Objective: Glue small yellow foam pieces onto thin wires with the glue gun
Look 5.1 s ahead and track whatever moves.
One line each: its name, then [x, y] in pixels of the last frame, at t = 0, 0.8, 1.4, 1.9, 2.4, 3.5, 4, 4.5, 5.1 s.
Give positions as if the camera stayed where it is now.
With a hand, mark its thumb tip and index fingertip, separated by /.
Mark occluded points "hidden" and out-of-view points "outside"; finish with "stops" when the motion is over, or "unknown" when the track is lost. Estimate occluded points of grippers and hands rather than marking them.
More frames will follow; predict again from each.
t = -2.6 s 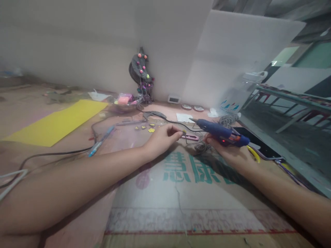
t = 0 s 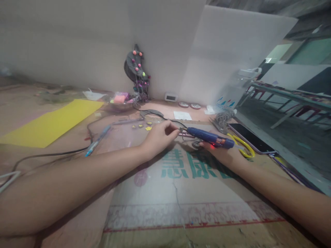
blue hot glue gun: [209, 137] [209, 137] [208, 136] [207, 110] [193, 108] stops
small yellow foam piece with twine: [181, 130] [181, 130] [180, 128] [180, 129] [181, 130] [183, 134] stops
right hand: [200, 141]/[201, 141] [200, 141]/[202, 142] [199, 141]/[202, 141] [201, 116]/[202, 111] [193, 113]/[196, 113] [189, 134]/[188, 136] [190, 134]/[189, 138] [191, 133]/[189, 136] [187, 134]/[187, 139]

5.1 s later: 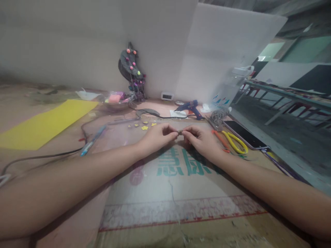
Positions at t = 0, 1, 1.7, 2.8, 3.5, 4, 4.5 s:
right hand: [182, 132]/[182, 137] [180, 134]/[178, 131] [180, 131]/[182, 136] [180, 132]/[181, 137] [181, 131]/[181, 137] [182, 129]/[182, 137] [190, 123]/[187, 122]

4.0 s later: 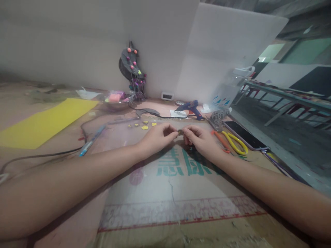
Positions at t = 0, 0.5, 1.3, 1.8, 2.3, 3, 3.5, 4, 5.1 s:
pink thread snips: hidden [185, 133] [193, 119] [207, 103] [197, 116] [189, 133] [187, 136] stops
right hand: [183, 129]/[182, 137] [191, 123]/[188, 122] [195, 122]/[191, 117] [209, 103]/[201, 113] [208, 117]/[196, 116] [192, 135]/[186, 132] [191, 137]/[185, 134] stops

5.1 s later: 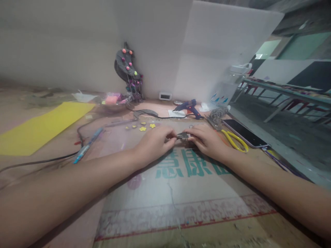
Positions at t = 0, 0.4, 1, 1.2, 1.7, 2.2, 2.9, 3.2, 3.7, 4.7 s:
pink thread snips: [186, 136] [186, 136] [185, 136] [185, 136] [185, 136] [186, 135] [186, 136] [187, 134] [190, 129] [185, 136]
right hand: [189, 137]/[183, 133] [189, 137]/[183, 134] [190, 137]/[184, 134] [191, 137]/[184, 133] [191, 136]/[185, 133] [191, 137]/[185, 132] [190, 137]/[185, 134] [191, 136]/[185, 131] [192, 132]/[186, 127] [190, 137]/[184, 135]

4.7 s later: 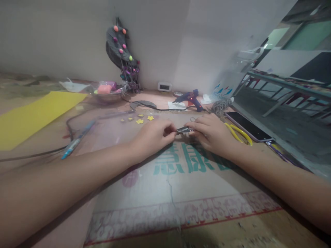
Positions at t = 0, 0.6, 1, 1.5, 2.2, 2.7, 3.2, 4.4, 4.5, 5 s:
pink thread snips: [186, 130] [189, 128] [187, 130] [190, 124] [185, 124] stops
left hand: [173, 134]/[174, 136] [174, 133]/[175, 135] [174, 134]/[174, 136] [175, 134]/[174, 135] [178, 130]/[177, 132] [178, 131]/[178, 133] [180, 131]/[179, 131] [181, 133]/[184, 127] [181, 131]/[184, 126] [181, 131]/[180, 135]
right hand: [191, 130]/[185, 128] [193, 130]/[186, 125] [193, 130]/[185, 128] [194, 127]/[186, 120] [188, 130]/[187, 126] [188, 131]/[185, 129] [186, 130]/[185, 133] [184, 131]/[184, 135] [184, 131]/[184, 135] [183, 134]/[184, 137]

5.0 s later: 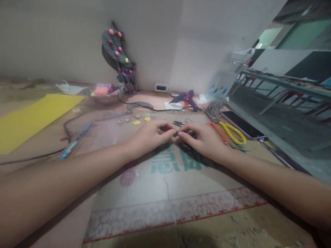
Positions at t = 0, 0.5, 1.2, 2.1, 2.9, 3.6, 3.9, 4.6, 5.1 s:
pink thread snips: [180, 124] [180, 124] [180, 124] [180, 124] [180, 124] [180, 124] [180, 124] [183, 125] [188, 126]
left hand: [176, 131]/[176, 135] [176, 132]/[177, 132] [176, 129]/[174, 132] [173, 128]/[172, 133] [176, 133]/[177, 132] [177, 134]/[178, 132] [177, 131]/[177, 132] [174, 129]/[173, 130] [173, 127]/[172, 129]
right hand: [179, 134]/[180, 137] [181, 129]/[180, 134] [181, 130]/[179, 132] [178, 132]/[176, 126] [182, 134]/[180, 135] [181, 134]/[179, 134] [180, 132]/[179, 133] [187, 123]/[187, 123] [196, 110]/[196, 100]

